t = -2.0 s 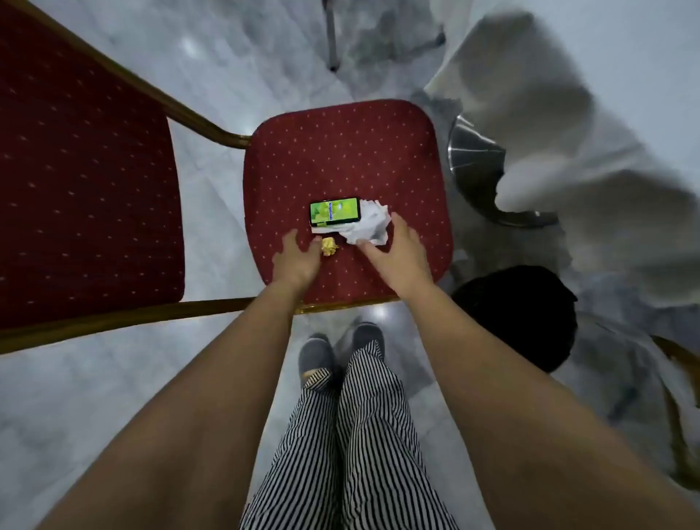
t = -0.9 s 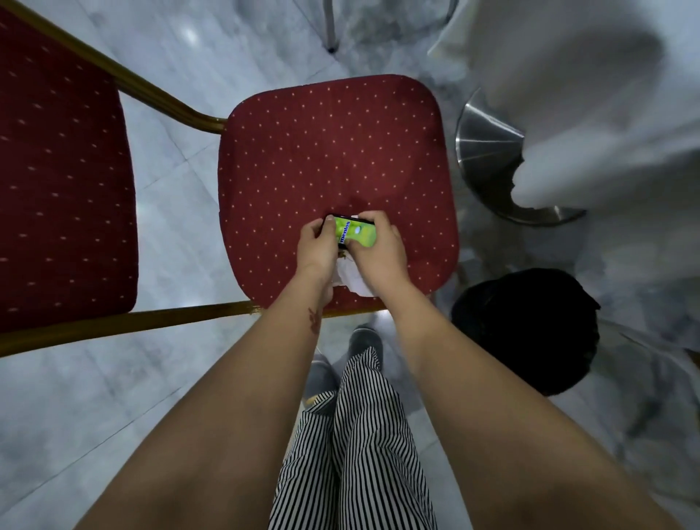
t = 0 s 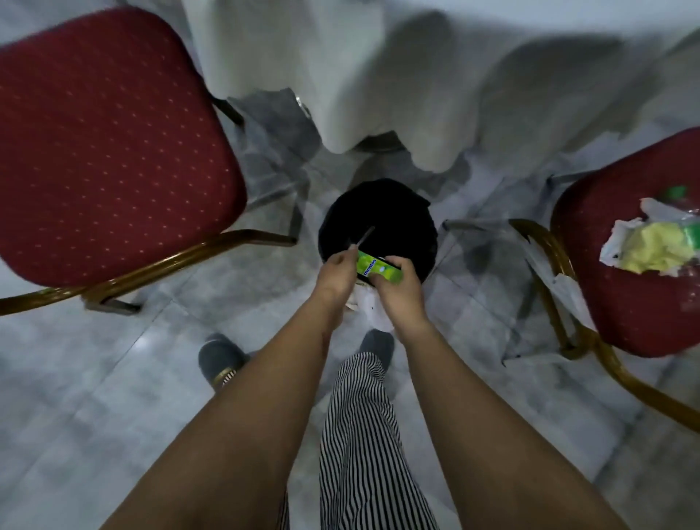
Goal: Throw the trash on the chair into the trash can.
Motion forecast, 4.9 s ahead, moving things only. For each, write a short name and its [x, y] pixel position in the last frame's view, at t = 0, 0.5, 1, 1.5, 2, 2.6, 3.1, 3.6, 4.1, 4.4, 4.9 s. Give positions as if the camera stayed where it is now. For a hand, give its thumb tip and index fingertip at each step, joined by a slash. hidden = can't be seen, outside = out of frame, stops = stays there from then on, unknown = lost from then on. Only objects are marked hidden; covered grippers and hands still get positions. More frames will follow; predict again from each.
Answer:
green packet with crumpled tissues: [373, 278] [376, 259] [371, 245] [371, 245] [371, 245] [371, 245] [371, 245] [371, 245] hidden hidden hidden
plastic bottle with yellow and white paper: [658, 240] [658, 240] [658, 240] [658, 240] [652, 236] [624, 236] [604, 238] [456, 249] [394, 253] [385, 248] [371, 239]
left hand: [357, 243]/[368, 260] [373, 223]/[371, 235] [404, 236]/[384, 235] [552, 235]/[516, 208] [687, 242]/[625, 219] outside/[640, 227] [654, 227]/[648, 236] [485, 241]/[486, 253] [405, 233]/[398, 246] [383, 230]/[371, 236] [392, 252]/[368, 247]
right hand: [372, 275]/[381, 259] [406, 248]/[416, 239] [437, 252]/[449, 242] [602, 252]/[638, 245] outside [675, 230]/[672, 236] [659, 227]/[640, 238] [486, 241]/[486, 249] [407, 244]/[419, 245] [412, 238]/[420, 229] [427, 258]/[440, 235]

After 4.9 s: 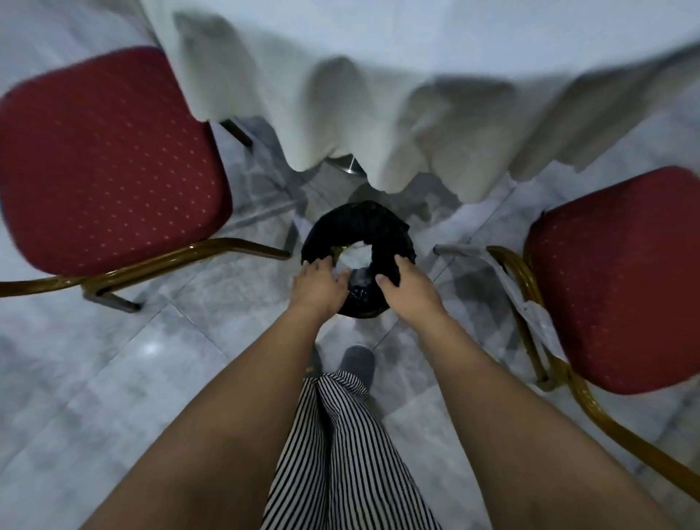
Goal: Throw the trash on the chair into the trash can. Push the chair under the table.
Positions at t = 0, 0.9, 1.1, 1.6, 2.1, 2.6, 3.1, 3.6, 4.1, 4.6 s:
red chair with gold frame: [109, 164] [109, 164] [109, 164] [109, 164] [109, 164] [109, 164] [109, 164] [109, 164] [97, 175] [100, 194]
left hand: [343, 265]/[326, 259] outside outside unknown
right hand: [379, 273]/[398, 252] outside outside unknown

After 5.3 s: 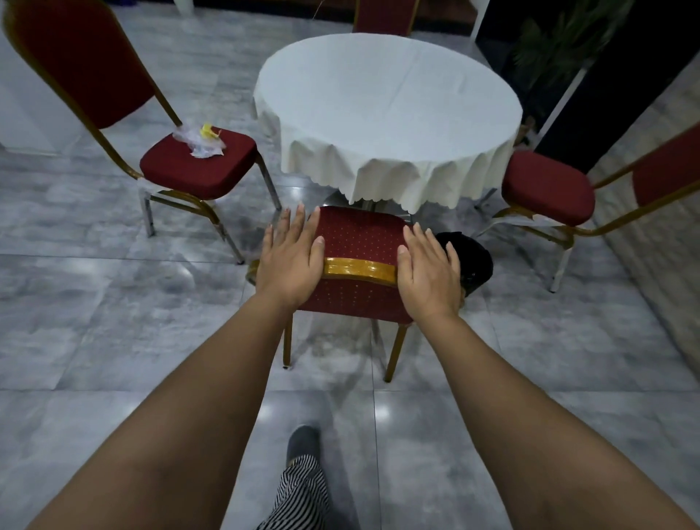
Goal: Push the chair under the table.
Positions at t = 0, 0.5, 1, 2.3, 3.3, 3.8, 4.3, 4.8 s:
red chair with gold frame: [357, 269] [363, 247] [367, 238] [369, 228] [544, 175] stops
left hand: [316, 235]/[312, 205] [320, 176]/[319, 154] [324, 156]/[322, 138] [362, 143]/[358, 134] [638, 224]/[620, 208] outside/[691, 169] outside outside
right hand: [406, 246]/[410, 225] [393, 186]/[401, 173] [393, 166]/[401, 156] [417, 175]/[436, 167] outside outside outside outside

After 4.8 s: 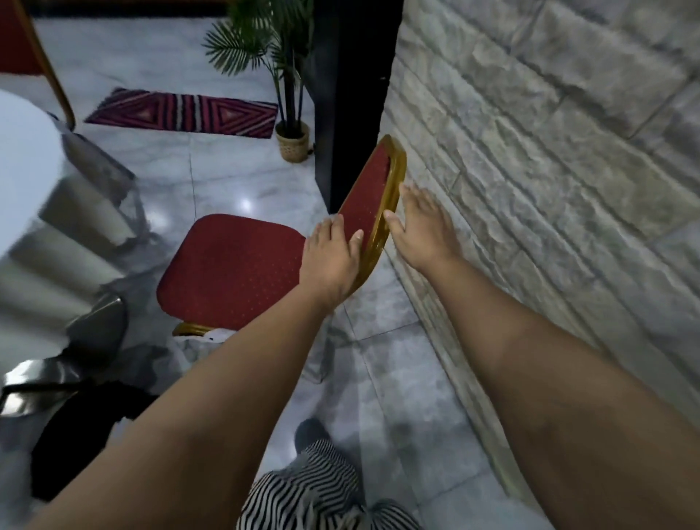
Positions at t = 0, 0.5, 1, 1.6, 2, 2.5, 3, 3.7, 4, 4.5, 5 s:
red chair with gold frame: [257, 271] [257, 271] [256, 269] [254, 268] [235, 264] [217, 258] [220, 250] [186, 238] [177, 239] [176, 238] [176, 245]
left hand: [357, 232]/[337, 216] [388, 193]/[365, 187] [380, 196]/[353, 194] [370, 186]/[339, 181] [341, 169]/[311, 166] [313, 152]/[281, 153] [290, 138]/[258, 147] [219, 131]/[187, 142] [196, 129]/[163, 141] [185, 126]/[151, 139] [185, 175]/[148, 188]
right hand: [390, 210]/[406, 183] [392, 160]/[399, 136] [385, 156]/[381, 137] [371, 145]/[360, 130] [339, 131]/[328, 116] [309, 122]/[291, 112] [299, 120]/[274, 115] [230, 108]/[203, 104] [206, 108]/[180, 101] [194, 108]/[167, 97] [181, 135]/[157, 122]

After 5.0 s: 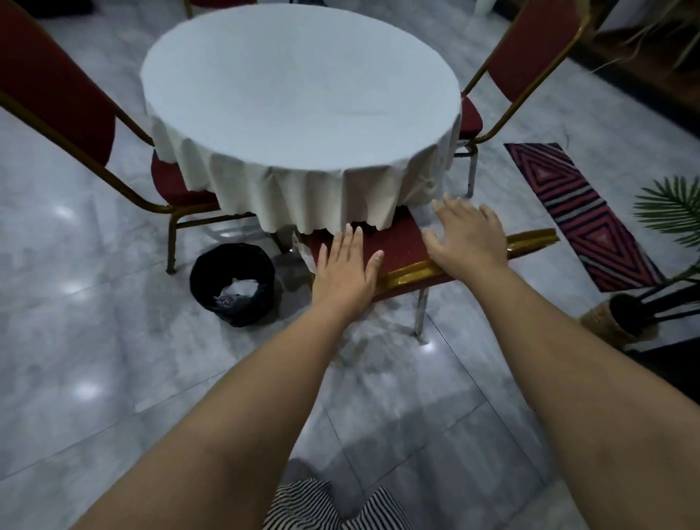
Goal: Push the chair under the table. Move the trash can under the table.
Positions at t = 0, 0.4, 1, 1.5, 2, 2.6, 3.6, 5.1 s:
red chair with gold frame: [394, 257] [382, 269] stops
black lined trash can: [233, 283] [233, 283] [233, 283] [233, 283] [230, 278] [215, 289] [263, 368] [580, 309]
left hand: [377, 250]/[356, 226] [220, 262]/[199, 249] [163, 254]/[146, 254] [182, 271]/[167, 272] [197, 271]/[186, 279] [167, 272]/[162, 292] [224, 299]/[210, 316] [565, 236]/[532, 257]
right hand: [427, 225]/[436, 197] [271, 245]/[281, 220] [217, 255]/[231, 238] [236, 271]/[254, 262] [249, 271]/[263, 265] [243, 274]/[259, 276] [315, 387]/[333, 394] [644, 319]/[663, 336]

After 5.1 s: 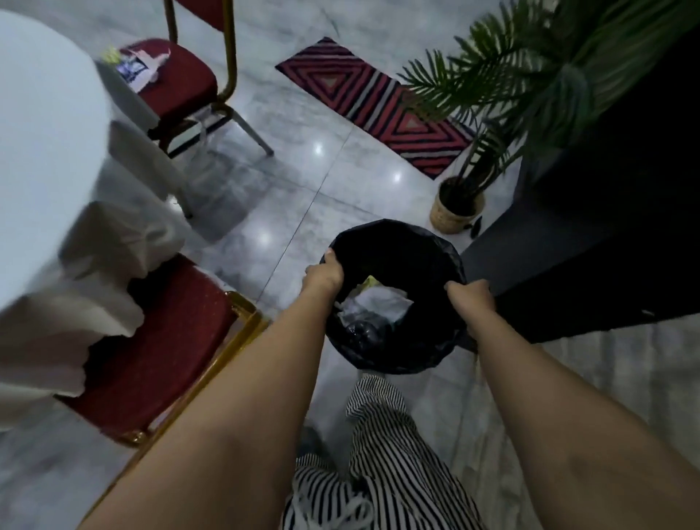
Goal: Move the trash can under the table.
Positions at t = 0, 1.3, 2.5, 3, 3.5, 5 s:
black lined trash can: [394, 296] [329, 33] outside outside outside outside
left hand: [325, 243]/[317, 273] [278, 1]/[283, 38] outside outside outside outside
right hand: [447, 283]/[472, 280] [362, 20]/[371, 31] outside outside outside outside

